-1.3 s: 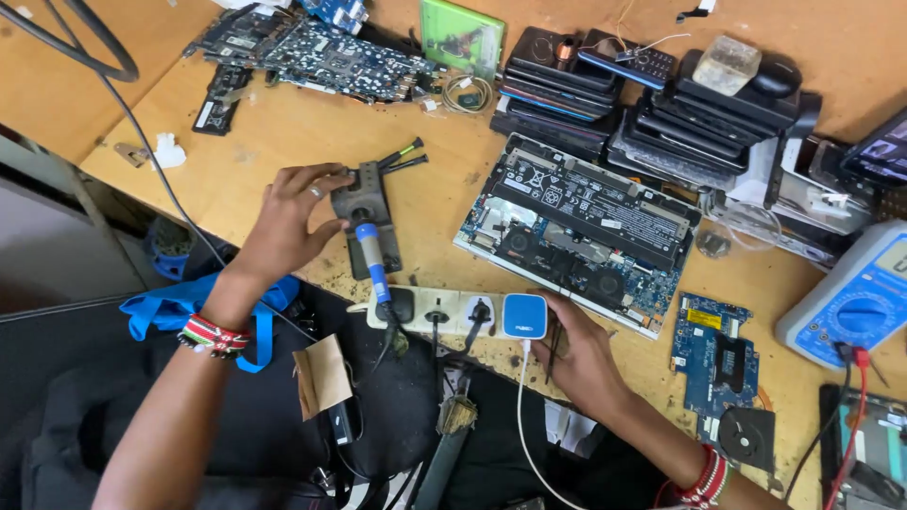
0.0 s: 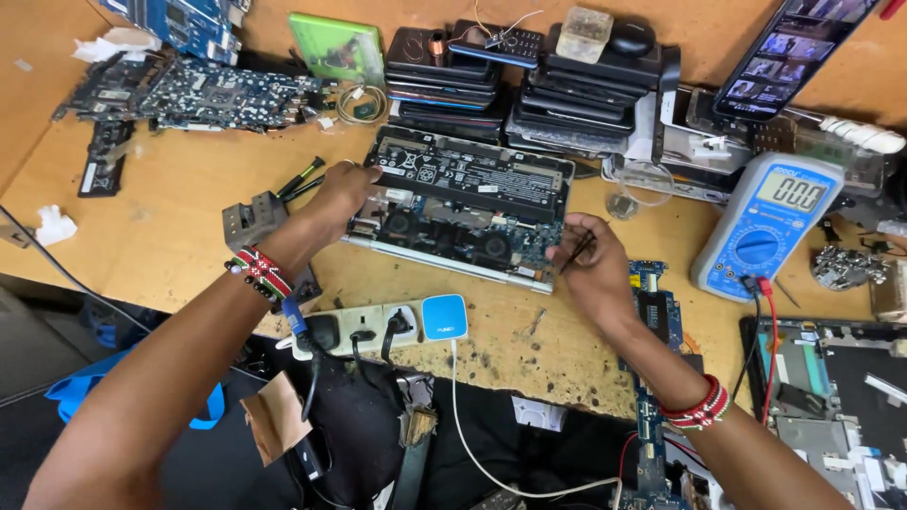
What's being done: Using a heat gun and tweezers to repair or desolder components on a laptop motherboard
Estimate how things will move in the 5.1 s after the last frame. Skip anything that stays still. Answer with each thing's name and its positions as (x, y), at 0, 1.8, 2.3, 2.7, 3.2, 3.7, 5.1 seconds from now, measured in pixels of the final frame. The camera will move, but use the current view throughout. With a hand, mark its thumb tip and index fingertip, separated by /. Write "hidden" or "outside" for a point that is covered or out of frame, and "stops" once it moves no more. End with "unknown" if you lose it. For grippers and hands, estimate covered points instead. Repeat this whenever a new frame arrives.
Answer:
open silver laptop with black battery: (461, 205) (427, 212) stops
black heat gun with hose: hidden hidden hidden (144, 223) (582, 317) (588, 260) (562, 241)
black tweezers: (577, 252) hidden hidden hidden hidden hidden (534, 381)
blue motherboard with fan and yellow label: (655, 333) (655, 333) (655, 333) (655, 333) (633, 354) (604, 341) (602, 340)

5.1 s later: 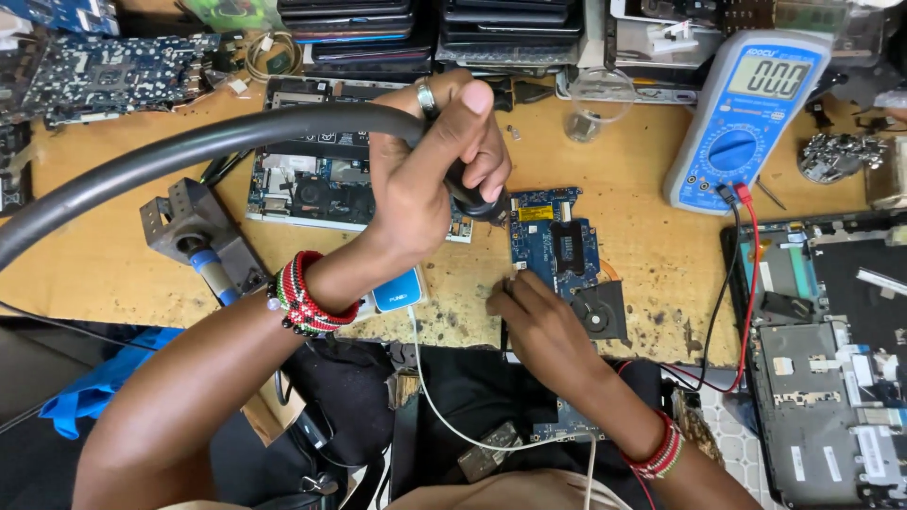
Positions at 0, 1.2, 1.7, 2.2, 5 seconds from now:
black heat gun with hose: (468, 181) (487, 191) (479, 189) (454, 179) hidden
black tweezers: (505, 323) (584, 338) (602, 347) hidden hidden
blue motherboard with fan and yellow label: (567, 272) (549, 277) stops
left hand: (483, 100)/(471, 160) (524, 150)/(512, 197) (512, 160)/(509, 201) (523, 163)/(526, 170) unknown
right hand: (537, 307)/(505, 310) (584, 307)/(596, 293) (602, 320)/(603, 312) (625, 278)/(611, 241) unknown

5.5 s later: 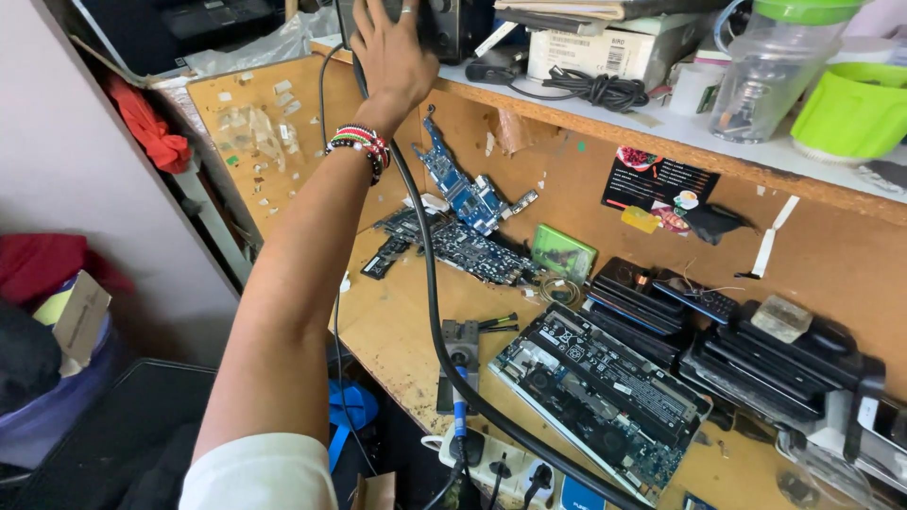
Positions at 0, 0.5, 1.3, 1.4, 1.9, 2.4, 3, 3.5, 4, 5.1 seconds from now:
black tweezers: hidden hidden outside outside outside outside outside (811, 355) (836, 396) outside
small translucent square flux container: (781, 317) (781, 317) (781, 317) (781, 317) (781, 317) (781, 317) (781, 317) (785, 323) (800, 352) outside
left hand: (417, 57)/(415, 8) (388, 92)/(390, 81) outside outside outside outside outside outside/(607, 506) outside/(612, 492) outside/(707, 502)

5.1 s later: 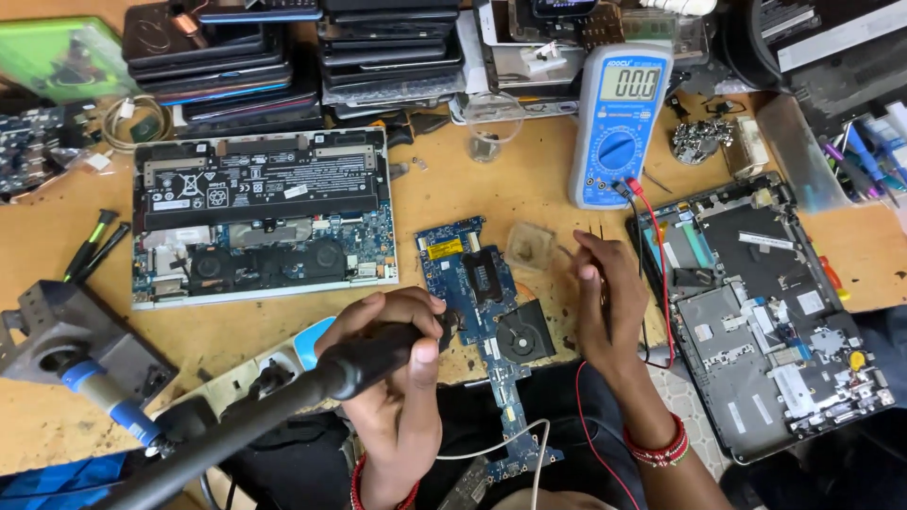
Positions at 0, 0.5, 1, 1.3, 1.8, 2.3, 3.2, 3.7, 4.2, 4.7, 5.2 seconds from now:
black heat gun with hose: (380, 354) (378, 351) (367, 360) (362, 365) (369, 359) (367, 356) (371, 352) stops
black tweezers: (602, 276) (577, 252) (570, 252) (577, 250) (591, 243) (579, 244) stops
small translucent square flux container: (530, 246) (541, 230) stops
left hand: (425, 345)/(377, 304) (420, 342)/(376, 302) (412, 349)/(365, 309) (406, 352)/(355, 316) (412, 347)/(363, 311) (412, 343)/(364, 308) (416, 341)/(368, 302) stops
right hand: (588, 263)/(573, 235) (540, 244)/(552, 204) (538, 240)/(539, 213) (545, 242)/(554, 195) (575, 243)/(586, 234) (559, 235)/(563, 238) (561, 236)/(565, 238) (559, 236)/(564, 235) (557, 237)/(559, 241) (556, 238)/(557, 239) (562, 237)/(564, 233)

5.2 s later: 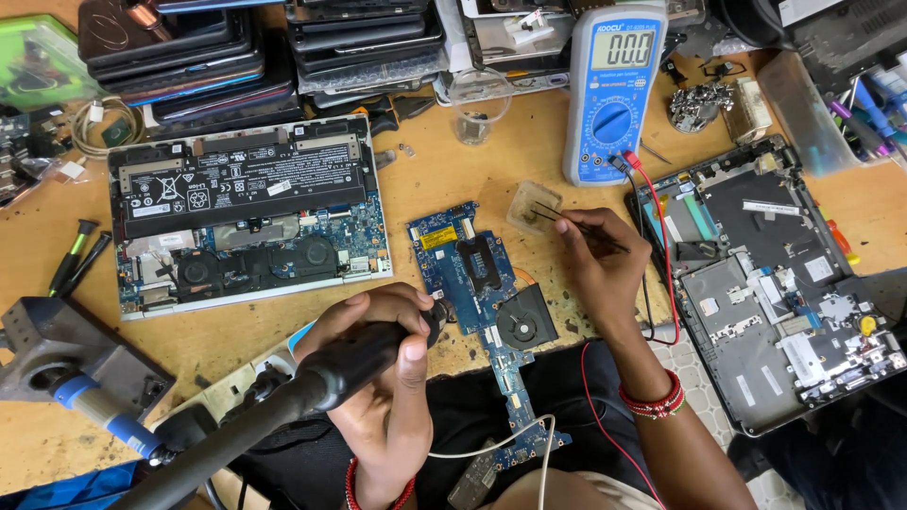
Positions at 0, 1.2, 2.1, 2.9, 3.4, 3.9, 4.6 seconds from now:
black heat gun with hose: (364, 357) (369, 352) (369, 347) (356, 313) (343, 305) (350, 303) (370, 300)
black tweezers: (578, 227) (577, 228) (577, 229) (520, 289) (498, 276) (484, 284) (487, 281)
left hand: (410, 342)/(357, 307) (413, 336)/(360, 303) (416, 331)/(366, 296) (395, 302)/(360, 268) (382, 288)/(342, 267) (389, 290)/(347, 268) (409, 289)/(368, 257)
right hand: (558, 221)/(560, 217) (558, 221)/(556, 221) (563, 224)/(563, 220) (523, 295)/(521, 293) (520, 278)/(505, 273) (518, 280)/(506, 282) (520, 276)/(501, 281)

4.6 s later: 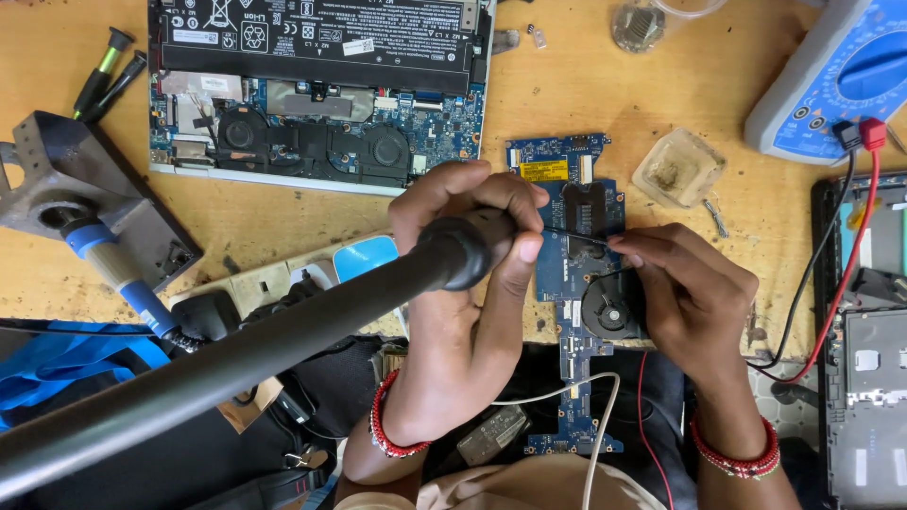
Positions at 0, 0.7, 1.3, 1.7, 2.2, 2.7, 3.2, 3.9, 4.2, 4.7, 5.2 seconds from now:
black heat gun with hose: (468, 244) (465, 248) (446, 271) (443, 273) (453, 276) (418, 317) (446, 326) (447, 315) (458, 314) stops
black tweezers: (592, 241) (593, 241) (589, 242) (587, 242) (593, 243) (781, 284) (802, 350) (789, 350) (790, 354) (795, 353) (807, 367)
left hand: (528, 243)/(481, 178) (525, 241)/(470, 177) (508, 262)/(440, 191) (507, 264)/(439, 196) (516, 268)/(448, 197) (484, 306)/(395, 236) (518, 312)/(426, 242) (517, 307)/(426, 230) (524, 306)/(434, 230) (531, 306)/(443, 231) (528, 302)/(443, 227)
right hand: (639, 247)/(613, 247) (639, 246)/(612, 246) (638, 249)/(610, 248) (633, 251)/(609, 250) (641, 252)/(611, 252) (778, 305)/(797, 289) (824, 365)/(811, 345) (755, 323)/(774, 333) (756, 326)/(775, 332) (760, 325)/(776, 331) (782, 331)/(780, 334)

